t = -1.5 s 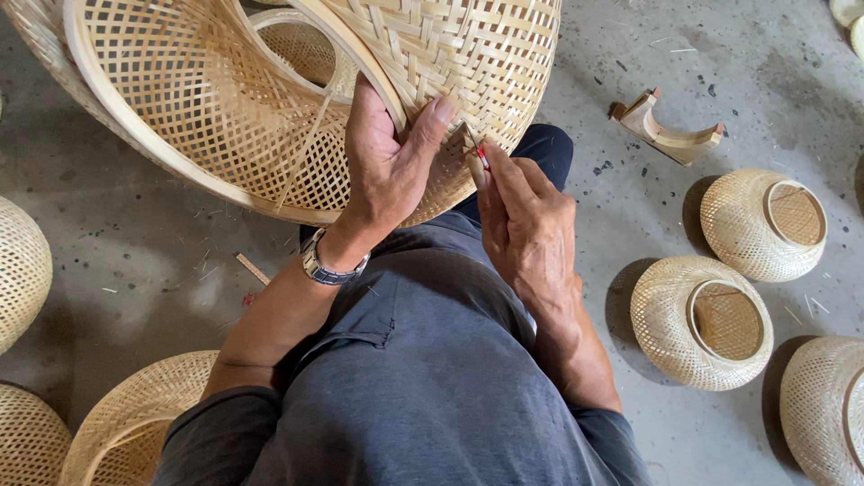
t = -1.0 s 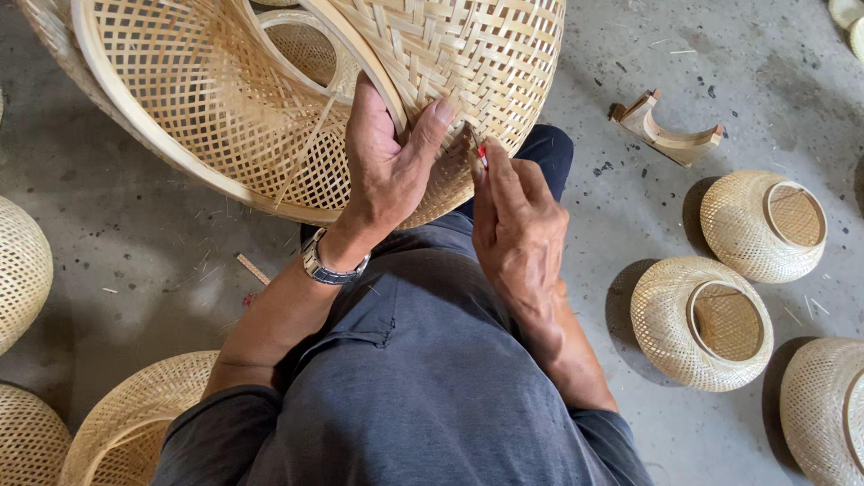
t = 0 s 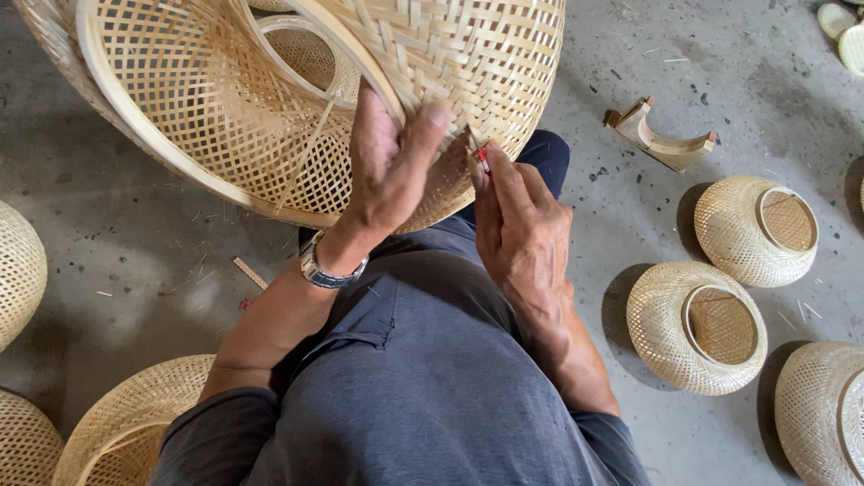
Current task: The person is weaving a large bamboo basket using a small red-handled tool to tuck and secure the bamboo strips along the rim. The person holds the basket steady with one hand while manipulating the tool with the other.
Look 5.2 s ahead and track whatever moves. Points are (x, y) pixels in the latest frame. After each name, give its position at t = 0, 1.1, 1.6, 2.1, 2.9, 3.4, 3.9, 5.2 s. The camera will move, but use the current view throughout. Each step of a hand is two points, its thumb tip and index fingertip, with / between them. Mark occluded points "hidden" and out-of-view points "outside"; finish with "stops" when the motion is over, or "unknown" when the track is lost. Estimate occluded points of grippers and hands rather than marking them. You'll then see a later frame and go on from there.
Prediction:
large woven bamboo basket: (301, 90) (317, 92) (322, 93) (332, 96) (329, 97) (303, 78) (302, 88) (299, 96)
small red-handled knife tool: (482, 158) (502, 142) (501, 143) (504, 158) (497, 145) (513, 146) (480, 142) (473, 145)
left hand: (433, 109)/(421, 62) (459, 100)/(447, 57) (458, 103)/(440, 47) (455, 94)/(437, 47) (457, 100)/(440, 60) (441, 91)/(419, 61) (430, 94)/(407, 55) (429, 94)/(414, 71)
right hand: (477, 171)/(490, 140) (495, 156)/(507, 128) (496, 158)/(506, 136) (496, 169)/(511, 157) (493, 163)/(506, 139) (505, 155)/(517, 136) (476, 159)/(486, 137) (473, 163)/(485, 135)

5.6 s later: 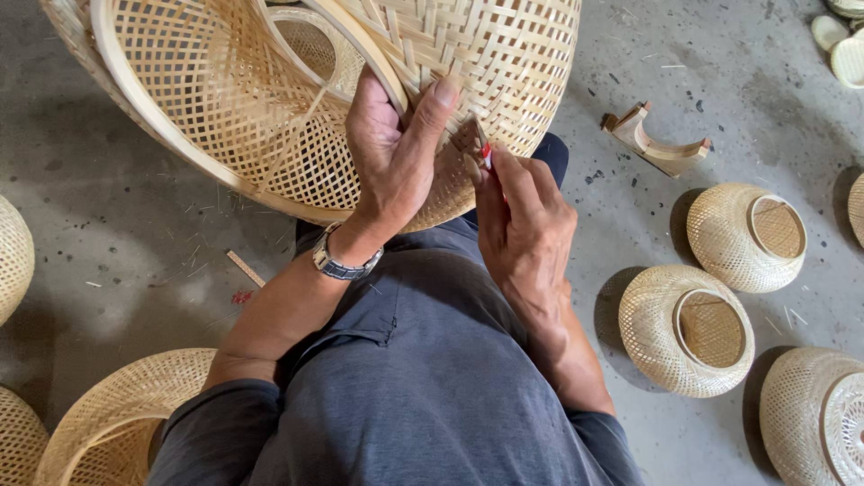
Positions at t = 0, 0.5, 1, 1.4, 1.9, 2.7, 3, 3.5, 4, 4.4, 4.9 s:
large woven bamboo basket: (317, 93) (320, 92) (317, 92) (312, 90) (315, 92) (314, 86) (313, 89) (316, 90) (314, 90) (295, 87) (301, 99)
left hand: (443, 92)/(434, 79) (450, 96)/(442, 78) (441, 91)/(432, 77) (439, 85)/(426, 68) (441, 88)/(430, 73) (456, 104)/(433, 70) (456, 109)/(435, 69) (445, 102)/(433, 80) (450, 101)/(432, 76) (461, 107)/(441, 63) (463, 118)/(439, 78)

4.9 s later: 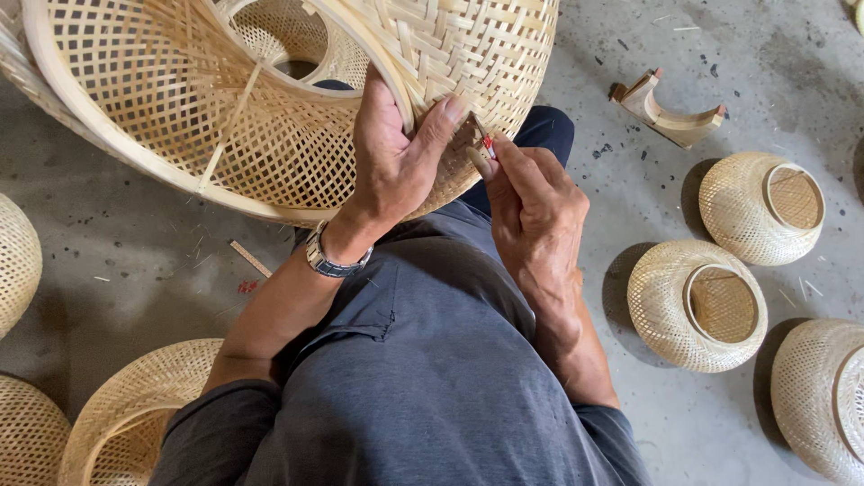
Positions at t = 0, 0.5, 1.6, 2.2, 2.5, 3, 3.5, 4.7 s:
large woven bamboo basket: (283, 89) (282, 90) (283, 89) (280, 87) (280, 88) (278, 88) (275, 84) (266, 83)
left hand: (455, 105)/(428, 63) (448, 108)/(424, 64) (442, 109)/(425, 72) (439, 109)/(425, 82) (441, 109)/(425, 78) (431, 104)/(426, 78) (429, 101)/(416, 64) (431, 95)/(413, 67)
right hand: (480, 161)/(494, 136) (486, 161)/(480, 151) (474, 163)/(490, 139) (468, 168)/(485, 141) (474, 163)/(486, 137) (471, 165)/(486, 138) (471, 163)/(486, 133) (466, 168)/(481, 141)

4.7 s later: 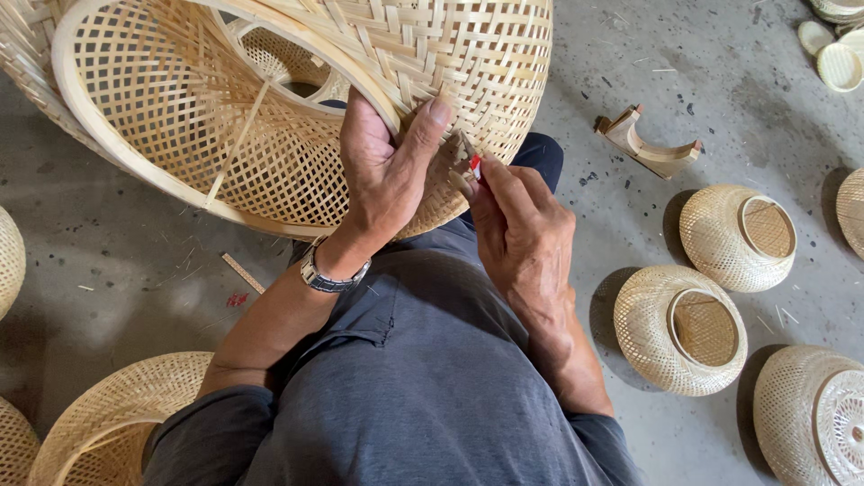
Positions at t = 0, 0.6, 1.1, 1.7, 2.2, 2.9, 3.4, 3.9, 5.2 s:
small red-handled knife tool: (475, 166) (481, 151) (491, 136) (484, 156) (479, 148) (480, 151) (474, 165) (480, 152) (481, 155)
left hand: (437, 113)/(421, 87) (427, 112)/(425, 93) (429, 112)/(422, 86) (421, 105)/(418, 95) (433, 106)/(423, 90) (437, 117)/(429, 94) (437, 113)/(425, 93) (439, 116)/(426, 91) (409, 90)/(418, 123)
right hand: (469, 182)/(484, 157) (475, 172)/(485, 148) (489, 151)/(493, 134) (479, 173)/(494, 147) (476, 166)/(486, 138) (479, 165)/(489, 146) (470, 178)/(481, 156) (478, 168)/(489, 146) (473, 172)/(491, 142)

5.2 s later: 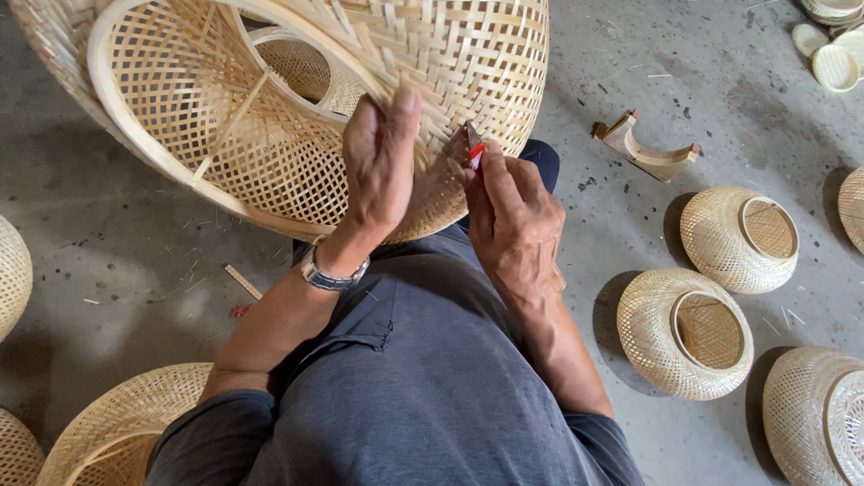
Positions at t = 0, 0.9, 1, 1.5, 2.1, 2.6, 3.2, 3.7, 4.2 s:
large woven bamboo basket: (294, 97) (306, 101) (301, 103) (308, 100) (285, 110) (277, 120) (277, 123) (270, 123) (267, 121)
small red-handled knife tool: (477, 154) (507, 162) (562, 127) (537, 150) (503, 160) (470, 170) (470, 164) stops
left hand: (405, 93)/(415, 125) (400, 95)/(398, 99) (384, 96)/(377, 73) (367, 69)/(376, 43) (425, 51)/(423, 36) (442, 97)/(422, 61) (445, 113)/(432, 77) (439, 113)/(421, 76) (428, 116)/(419, 86)
right hand: (469, 171)/(486, 141) (496, 163)/(504, 145) (540, 135)/(558, 102) (487, 150)/(536, 101) (528, 161)/(539, 133) (466, 186)/(477, 161) (467, 175)/(470, 159) (462, 185)/(472, 159) (460, 178)/(470, 151)

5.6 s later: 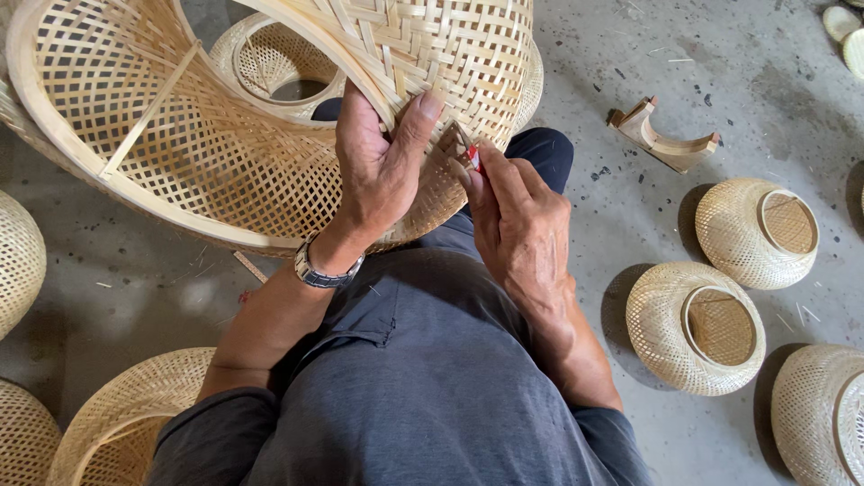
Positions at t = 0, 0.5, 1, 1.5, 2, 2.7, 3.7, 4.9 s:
large woven bamboo basket: (266, 112) (265, 111) (265, 112) (268, 112) (256, 111) (275, 97) stops
left hand: (428, 106)/(416, 75) (424, 104)/(412, 75) (418, 108)/(414, 84) (420, 108)/(418, 84) (395, 96)/(387, 56) (434, 90)/(426, 59) (438, 104)/(428, 68) (411, 99)/(431, 81)
right hand: (465, 171)/(480, 141) (468, 166)/(481, 137) (462, 167)/(477, 133) (467, 160)/(485, 123) (474, 161)/(488, 134) (467, 160)/(474, 136) (468, 154)/(472, 135) (467, 166)/(490, 121)

